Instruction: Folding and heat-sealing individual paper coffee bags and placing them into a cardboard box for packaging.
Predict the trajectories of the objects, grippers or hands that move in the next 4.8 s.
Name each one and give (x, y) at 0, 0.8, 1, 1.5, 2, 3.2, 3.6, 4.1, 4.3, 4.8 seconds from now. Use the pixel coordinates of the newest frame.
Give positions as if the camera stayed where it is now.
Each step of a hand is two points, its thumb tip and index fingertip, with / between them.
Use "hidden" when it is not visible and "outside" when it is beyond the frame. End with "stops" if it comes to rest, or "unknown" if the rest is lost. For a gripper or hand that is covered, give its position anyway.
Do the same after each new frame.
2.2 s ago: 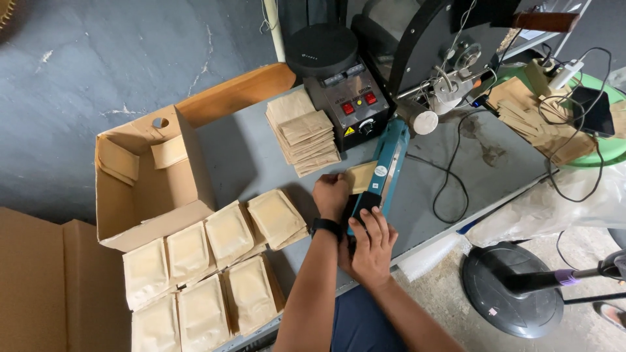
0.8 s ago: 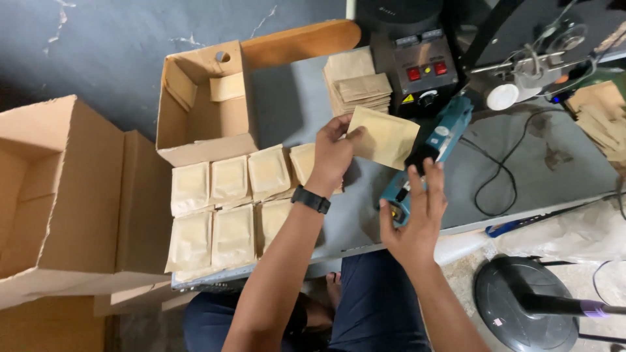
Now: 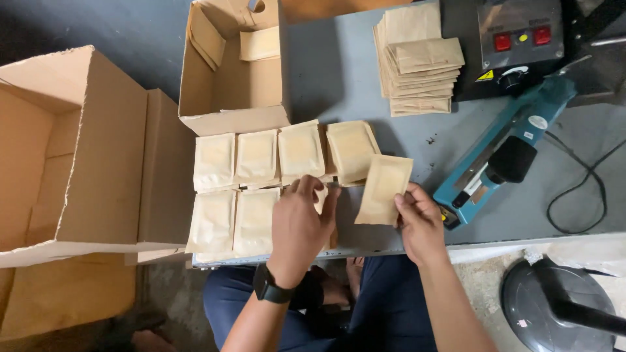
kraft paper coffee bag: (384, 190) (384, 201) (384, 200) (382, 201) (381, 201) (362, 205) (312, 213) (321, 241) (320, 248) (330, 285)
left hand: (338, 191)/(322, 189) (327, 210)/(313, 203) (326, 209)/(314, 202) (331, 214)/(313, 202) (327, 213)/(314, 204) (336, 226)/(317, 207) (294, 235)/(289, 214) (301, 268)/(305, 259) (296, 273)/(301, 269) (311, 291)/(305, 285)
right hand: (397, 197)/(392, 186) (403, 207)/(397, 197) (402, 206)/(396, 196) (402, 208)/(396, 200) (401, 208)/(396, 200) (379, 208)/(376, 197) (330, 236)/(340, 193) (351, 249)/(337, 237) (343, 268)/(335, 249) (354, 272)/(350, 274)

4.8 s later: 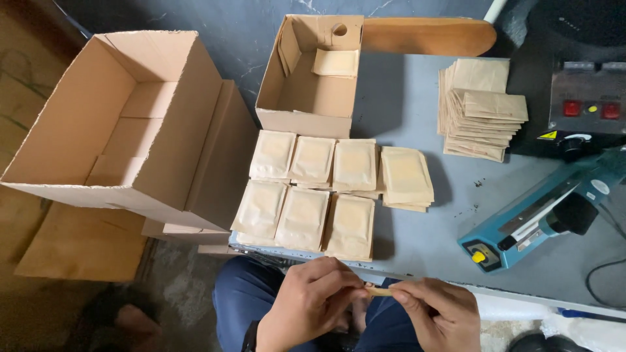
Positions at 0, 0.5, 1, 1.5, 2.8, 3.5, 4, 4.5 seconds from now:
kraft paper coffee bag: (379, 290) (444, 260) (421, 243) (420, 250) (423, 258) (423, 257) (422, 255) (422, 247)
left hand: (364, 290)/(359, 283) (358, 259)/(352, 253) (379, 237)/(356, 227) (365, 233)/(360, 210) (372, 217)/(364, 211) (372, 222)/(364, 212) (380, 224)/(358, 210) (378, 222)/(364, 205)
right hand: (402, 285)/(394, 287) (483, 265)/(470, 268) (459, 254)/(451, 250) (456, 262)/(450, 256) (460, 269)/(455, 263) (458, 268)/(454, 262) (456, 267)/(453, 260) (454, 261)/(451, 255)

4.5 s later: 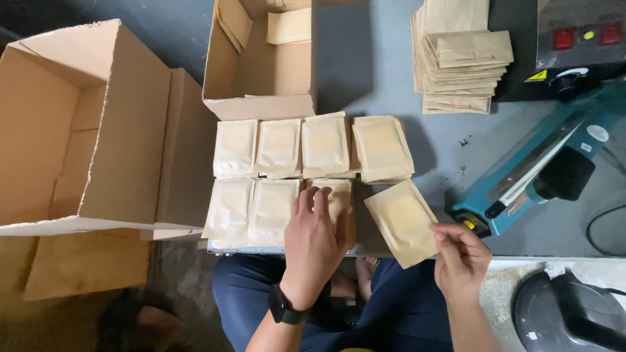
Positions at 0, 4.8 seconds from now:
kraft paper coffee bag: (404, 223) (333, 213)
small bunch of kraft paper coffee bags: (234, 23) (247, 4)
left hand: (347, 208)/(330, 192) (293, 55)/(288, 51)

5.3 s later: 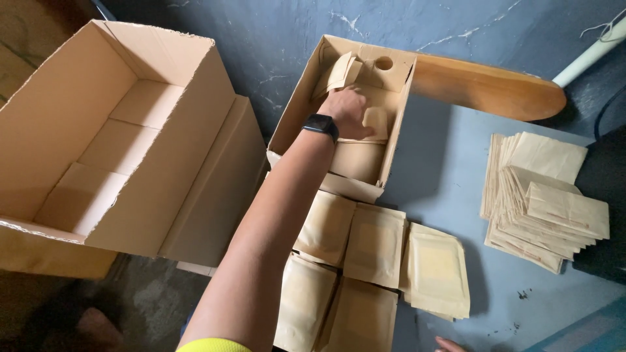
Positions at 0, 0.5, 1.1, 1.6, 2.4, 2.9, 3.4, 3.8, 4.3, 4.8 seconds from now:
kraft paper coffee bag: (373, 122) (373, 122) (373, 122) (371, 120) (436, 135) outside outside outside outside outside
teal heat sealer with black handle: hidden outside outside outside outside outside outside outside (593, 350) (587, 347)
small bunch of kraft paper coffee bags: (343, 73) (337, 64) (351, 90) (340, 99) stops
left hand: (370, 132)/(365, 113) (349, 94)/(367, 70) (356, 110)/(348, 112) (350, 130)/(350, 103) (397, 96)/(385, 92) outside outside (620, 323)/(596, 306) (625, 325)/(603, 312) outside/(604, 309)

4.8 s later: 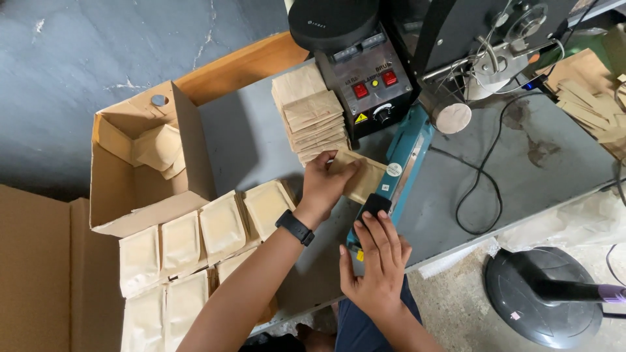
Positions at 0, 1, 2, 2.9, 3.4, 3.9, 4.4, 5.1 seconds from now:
kraft paper coffee bag: (360, 177) (360, 177) (368, 185) (369, 188) (367, 187) (365, 189) (345, 180) (353, 176)
left hand: (358, 161)/(352, 159) (357, 162)/(349, 161) (352, 172)/(357, 182) (351, 173)/(353, 182) (356, 174)/(354, 186) (352, 188)/(356, 188) (328, 181)/(311, 173) (342, 190)/(348, 180)
right hand: (343, 247)/(356, 223) (343, 248)/(356, 226) (339, 245)/(354, 229) (343, 250)/(354, 235) (343, 247)/(355, 233) (338, 248)/(354, 234) (323, 261)/(352, 230) (327, 242)/(350, 219)

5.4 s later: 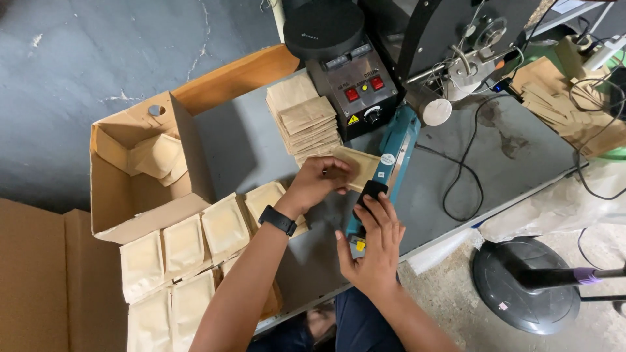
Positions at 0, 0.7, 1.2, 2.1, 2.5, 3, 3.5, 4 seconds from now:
kraft paper coffee bag: (357, 168) (357, 167) (357, 169) (365, 177) stops
teal heat sealer with black handle: (385, 172) (386, 174) (384, 175) (385, 181) stops
left hand: (351, 179)/(352, 174) (347, 177)/(351, 172) (345, 177)/(350, 173) (350, 166)/(343, 176) (353, 168)/(344, 178) (353, 172)/(343, 179) stops
right hand: (338, 232)/(356, 208) (340, 236)/(355, 213) (340, 237)/(355, 216) (338, 236)/(354, 221) stops

